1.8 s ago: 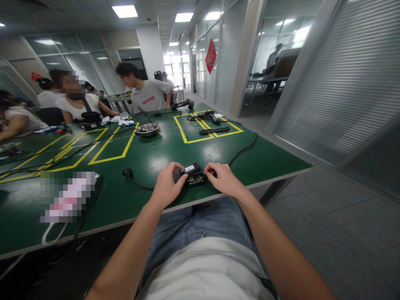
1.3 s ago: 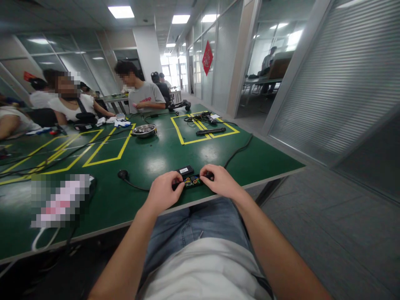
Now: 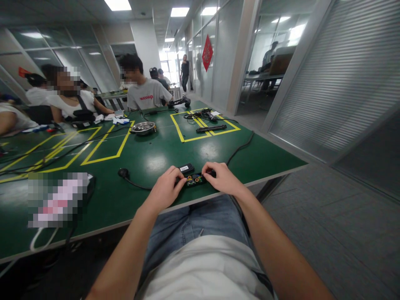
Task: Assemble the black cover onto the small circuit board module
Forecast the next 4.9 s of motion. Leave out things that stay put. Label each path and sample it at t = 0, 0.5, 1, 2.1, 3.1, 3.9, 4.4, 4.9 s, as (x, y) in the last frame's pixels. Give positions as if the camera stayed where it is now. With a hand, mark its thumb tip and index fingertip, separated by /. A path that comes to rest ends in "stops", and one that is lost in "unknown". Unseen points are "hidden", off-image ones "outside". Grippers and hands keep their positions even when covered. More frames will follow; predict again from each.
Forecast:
black cover with white label: (184, 168) (184, 169) (187, 166) (188, 168) (183, 170) (182, 169) (192, 177) (193, 177)
left hand: (184, 179)/(182, 183) (181, 173)/(183, 174) (182, 173)/(186, 167) (182, 175)/(185, 171) (182, 180)/(182, 183) (180, 172)/(183, 168) (191, 183)/(198, 176) (190, 181)/(195, 176)
right hand: (204, 175)/(202, 177) (204, 176)/(203, 177) (208, 174)/(202, 168) (207, 177)/(203, 175) stops

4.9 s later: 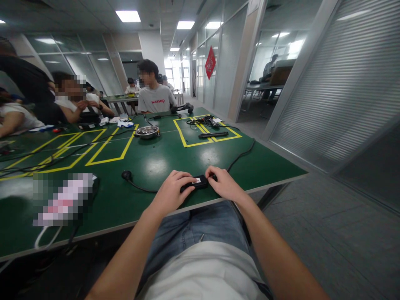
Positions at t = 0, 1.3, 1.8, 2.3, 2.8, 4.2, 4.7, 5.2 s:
black cover with white label: (194, 182) (187, 173) (188, 172) (191, 175) (190, 174) (187, 173) (194, 180) (189, 171)
left hand: (192, 185)/(197, 181) (182, 183)/(184, 186) (183, 178)/(187, 173) (186, 180)/(192, 175) (185, 179)/(188, 175) (182, 176)/(186, 173) (189, 183)/(194, 180) (183, 178)/(185, 174)

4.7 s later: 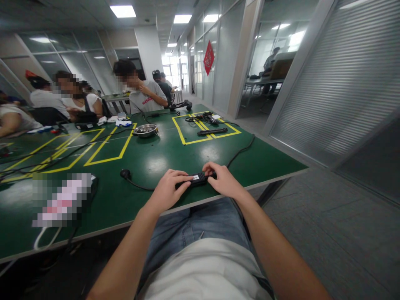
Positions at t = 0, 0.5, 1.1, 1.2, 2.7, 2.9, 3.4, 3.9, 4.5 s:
black cover with white label: (193, 178) (188, 169) (186, 171) (186, 171) (194, 178) (184, 170) stops
left hand: (188, 181)/(193, 178) (182, 177)/(185, 172) (184, 184)/(184, 186) (184, 183)/(184, 185) (188, 183)/(192, 179) (179, 176)/(181, 173) (182, 182)/(181, 186) (181, 179)/(180, 184) (179, 175)/(185, 172)

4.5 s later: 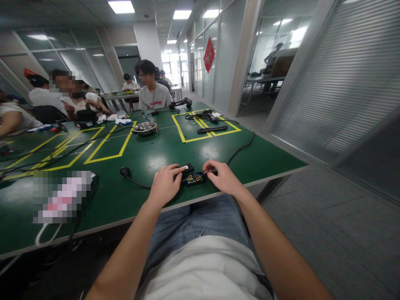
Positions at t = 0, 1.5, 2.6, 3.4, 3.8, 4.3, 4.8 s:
black cover with white label: (185, 168) (185, 169) (184, 169) (192, 175) (184, 168) stops
left hand: (179, 173)/(184, 170) (182, 181)/(185, 182) (180, 173)/(183, 170) (187, 180)/(192, 176) (178, 173)/(181, 170) (183, 179)/(185, 182) (182, 178)/(184, 181)

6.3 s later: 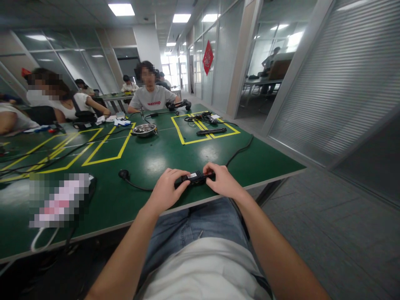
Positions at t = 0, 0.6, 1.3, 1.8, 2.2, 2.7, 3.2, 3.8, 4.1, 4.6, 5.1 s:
black cover with white label: (191, 177) (182, 171) (182, 171) (183, 170) (188, 169) (192, 177) (180, 170) stops
left hand: (187, 180)/(189, 176) (182, 181)/(183, 182) (183, 180)/(183, 184) (178, 174)/(181, 171) (183, 175)/(186, 168) (188, 184)/(192, 178) (176, 175)/(177, 171) (184, 182)/(183, 184) stops

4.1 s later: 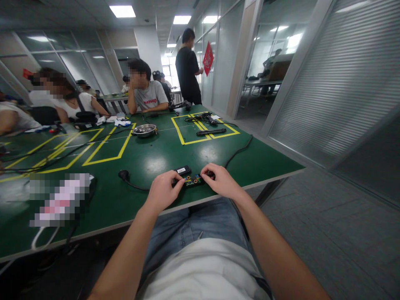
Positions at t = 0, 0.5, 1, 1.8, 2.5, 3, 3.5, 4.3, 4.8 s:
black cover with white label: (181, 171) (181, 171) (181, 171) (181, 171) (182, 171) (189, 174) (192, 178) (181, 171) (180, 171)
left hand: (182, 180)/(181, 184) (184, 181)/(182, 185) (184, 180)/(183, 184) (182, 182)/(184, 184) (176, 176)/(182, 172) (185, 179)/(190, 173) (189, 184)/(195, 179) (176, 175)/(178, 174) (181, 183)/(182, 184)

